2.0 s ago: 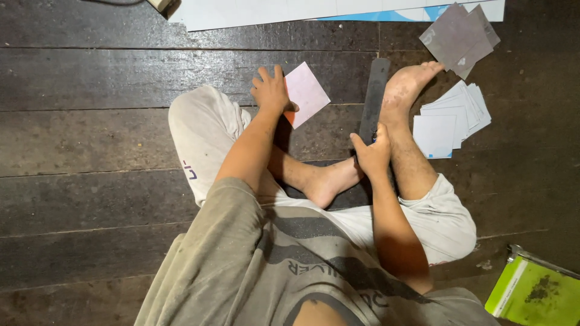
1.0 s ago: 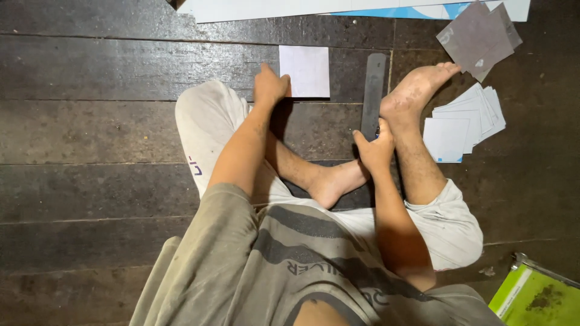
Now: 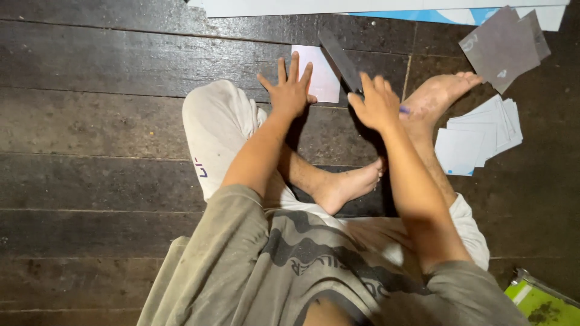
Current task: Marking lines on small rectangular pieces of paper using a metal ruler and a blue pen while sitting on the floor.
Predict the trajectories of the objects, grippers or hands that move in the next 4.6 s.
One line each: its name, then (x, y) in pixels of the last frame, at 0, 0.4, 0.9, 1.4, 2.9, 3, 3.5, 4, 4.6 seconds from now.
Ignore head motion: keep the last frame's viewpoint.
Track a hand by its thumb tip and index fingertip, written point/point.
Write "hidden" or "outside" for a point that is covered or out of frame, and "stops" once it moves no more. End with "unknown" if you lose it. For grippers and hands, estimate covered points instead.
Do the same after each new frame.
metal ruler: (345, 69) (316, 58) (316, 55) (324, 53) (325, 51) (324, 51) (323, 50) (336, 84) (344, 108)
blue pen: (385, 103) (375, 61) (377, 61) (374, 64) (328, 65) (320, 61) (377, 67) (412, 123) (400, 149)
left hand: (317, 98)/(309, 62) (317, 97)/(300, 59) (317, 99)/(306, 56) (292, 51)/(290, 39) (295, 48)/(286, 34) (293, 47)/(284, 34) (293, 47)/(285, 36) (311, 81)/(308, 79) (319, 88)/(307, 62)
right hand: (353, 97)/(364, 74) (330, 72)/(328, 48) (336, 64)/(333, 44) (336, 64)/(334, 38) (327, 65)/(332, 65) (319, 60)/(325, 61) (377, 64)/(381, 71) (419, 120)/(427, 116) (418, 139)/(415, 133)

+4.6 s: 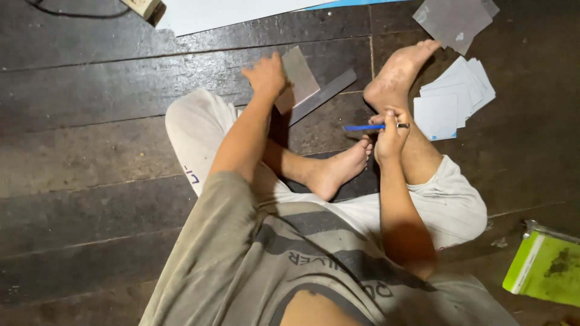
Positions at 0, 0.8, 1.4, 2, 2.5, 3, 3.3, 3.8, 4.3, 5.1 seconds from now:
metal ruler: (318, 99) (319, 103) (316, 93) (308, 76) (264, 42) (289, 65) (291, 70) (287, 64) (290, 62) (289, 57)
blue pen: (375, 127) (451, 96) (448, 118) (514, 140) (350, 106) (304, 107) (292, 114) (297, 128) (302, 103) (310, 57)
square paper piece, white with grey back: (292, 80) (461, 8) stops
square paper piece, white with grey back: (435, 118) (435, 118) (445, 119) (486, 114) (340, 58) (295, 68) (288, 73) (286, 75) stops
left hand: (290, 84)/(274, 62) (316, 110)/(311, 84) (305, 112)/(299, 90) (298, 100)/(289, 80) (261, 70)/(248, 52) (274, 81)/(270, 61) (276, 84)/(275, 64) (274, 76)/(271, 58) (275, 74)/(266, 57) (264, 57)/(258, 47)
right hand: (390, 113)/(387, 108) (458, 56)/(459, 63) (436, 121)/(448, 115) (499, 101)/(509, 108) (356, 72)/(358, 78) (307, 75)/(311, 80) (298, 83)/(303, 93) (295, 90)/(297, 96) (302, 72)/(305, 50) (304, 61)/(304, 46)

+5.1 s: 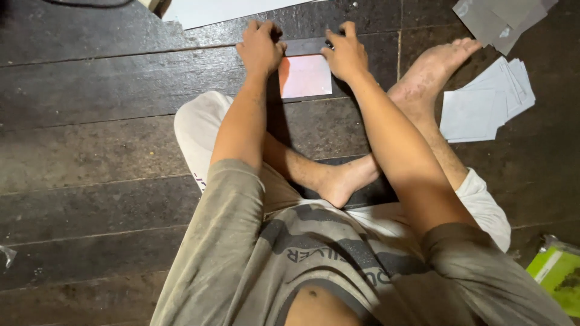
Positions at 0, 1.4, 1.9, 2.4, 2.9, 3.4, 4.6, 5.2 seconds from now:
metal ruler: (308, 46) (310, 46) (309, 45) (309, 45) (336, 103) (367, 79) (361, 57) (336, 42)
blue pen: (332, 47) (365, 64) (301, 65) (391, 68) (378, 87) (403, 97) (388, 83) (367, 58)
square paper piece, white with grey back: (305, 70) (305, 70) (305, 70) (305, 70) (305, 70) (309, 55) (305, 62) (306, 67)
left hand: (283, 45)/(278, 35) (282, 45)/(271, 28) (281, 45)/(270, 32) (283, 46)/(277, 29) (315, 108)/(317, 91) (314, 77)/(315, 42) (298, 87)/(286, 51) (309, 91)/(284, 56)
right hand: (326, 52)/(327, 34) (367, 61)/(373, 64) (300, 64)/(310, 67) (395, 60)/(401, 57) (348, 113)/(351, 81) (374, 101)/(386, 93) (362, 88)/(376, 72) (345, 66)/(354, 43)

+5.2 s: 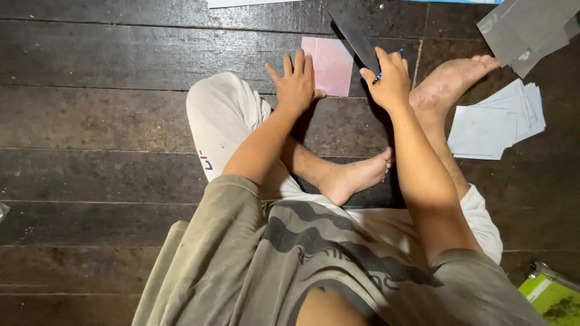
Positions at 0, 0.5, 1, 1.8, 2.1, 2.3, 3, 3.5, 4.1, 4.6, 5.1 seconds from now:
metal ruler: (360, 46) (351, 47) (336, 50) (332, 41) (337, 38) (341, 37) (340, 38) (341, 34) (343, 40) (349, 101) (379, 107)
blue pen: (389, 66) (383, 63) (371, 41) (365, 34) (382, 47) (356, 68) (348, 55) (341, 54) (420, 81) (391, 112) (424, 137)
left hand: (324, 92)/(305, 53) (325, 89)/(303, 44) (324, 90)/(305, 46) (305, 45)/(300, 42) (308, 40)/(296, 31) (307, 38)/(296, 31) (306, 39)/(295, 34) (299, 24)/(298, 29) (312, 60)/(300, 28) (329, 106)/(324, 100) (350, 81)/(336, 28)
right hand: (366, 71)/(378, 49) (362, 73)/(368, 49) (349, 57)/(345, 42) (347, 48)/(345, 29) (372, 43)/(373, 28) (353, 67)/(353, 52) (343, 51)/(346, 54) (337, 51)/(342, 52) (412, 72)/(413, 61) (367, 110)/(367, 89) (402, 127)/(406, 111)

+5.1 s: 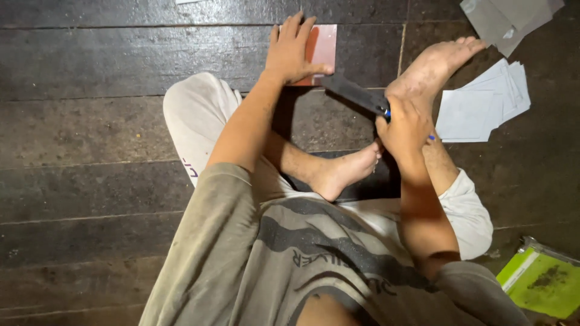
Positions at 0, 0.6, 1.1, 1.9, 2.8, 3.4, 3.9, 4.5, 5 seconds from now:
metal ruler: (361, 97) (383, 96) (381, 92) (373, 87) (325, 50) (309, 34) (319, 33) stops
blue pen: (408, 125) (403, 119) (398, 113) (386, 102) (371, 66) (354, 46) (334, 46) (307, 46) (373, 48)
square paper piece, white with grey back: (309, 54) (307, 54) (300, 46) (321, 73) (311, 59) stops
left hand: (330, 72)/(312, 19) (304, 75)/(297, 16) (283, 59)/(265, 45) (333, 109)/(335, 71) (311, 81)/(302, 54) (307, 77)/(297, 51) (285, 36)/(269, 26) (282, 33)/(265, 25) (284, 33)/(269, 26)
right hand: (385, 116)/(389, 100) (388, 117)/(399, 107) (383, 114)/(394, 99) (371, 104)/(383, 86) (346, 65)/(343, 42) (326, 43)/(322, 24) (340, 31)/(340, 3) (304, 46)/(310, 45) (371, 46)/(379, 48)

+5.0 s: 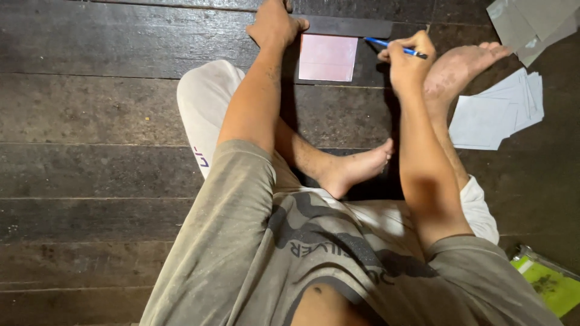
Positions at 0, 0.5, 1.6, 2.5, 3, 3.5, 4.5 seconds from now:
metal ruler: (343, 26) (357, 70) (393, 98) (378, 75) (374, 73) (344, 39) (319, 32)
blue pen: (396, 48) (396, 74) (421, 106) (402, 93) (397, 91) (379, 38) (362, 26)
square paper piece, white with grey back: (328, 52) (328, 52) (326, 68) (330, 66) (322, 56) (323, 52) (320, 59)
left hand: (304, 25)/(290, 16) (321, 77)/(327, 68) (324, 87)/(314, 40) (323, 96)/(329, 55) (329, 80)/(316, 42) (323, 76)/(303, 40) (325, 78)/(297, 34)
right hand: (395, 46)/(403, 48) (362, 100)/(373, 67) (390, 111)/(402, 99) (370, 95)/(388, 72) (369, 94)/(386, 71) (356, 57)/(356, 32) (338, 42)/(338, 27)

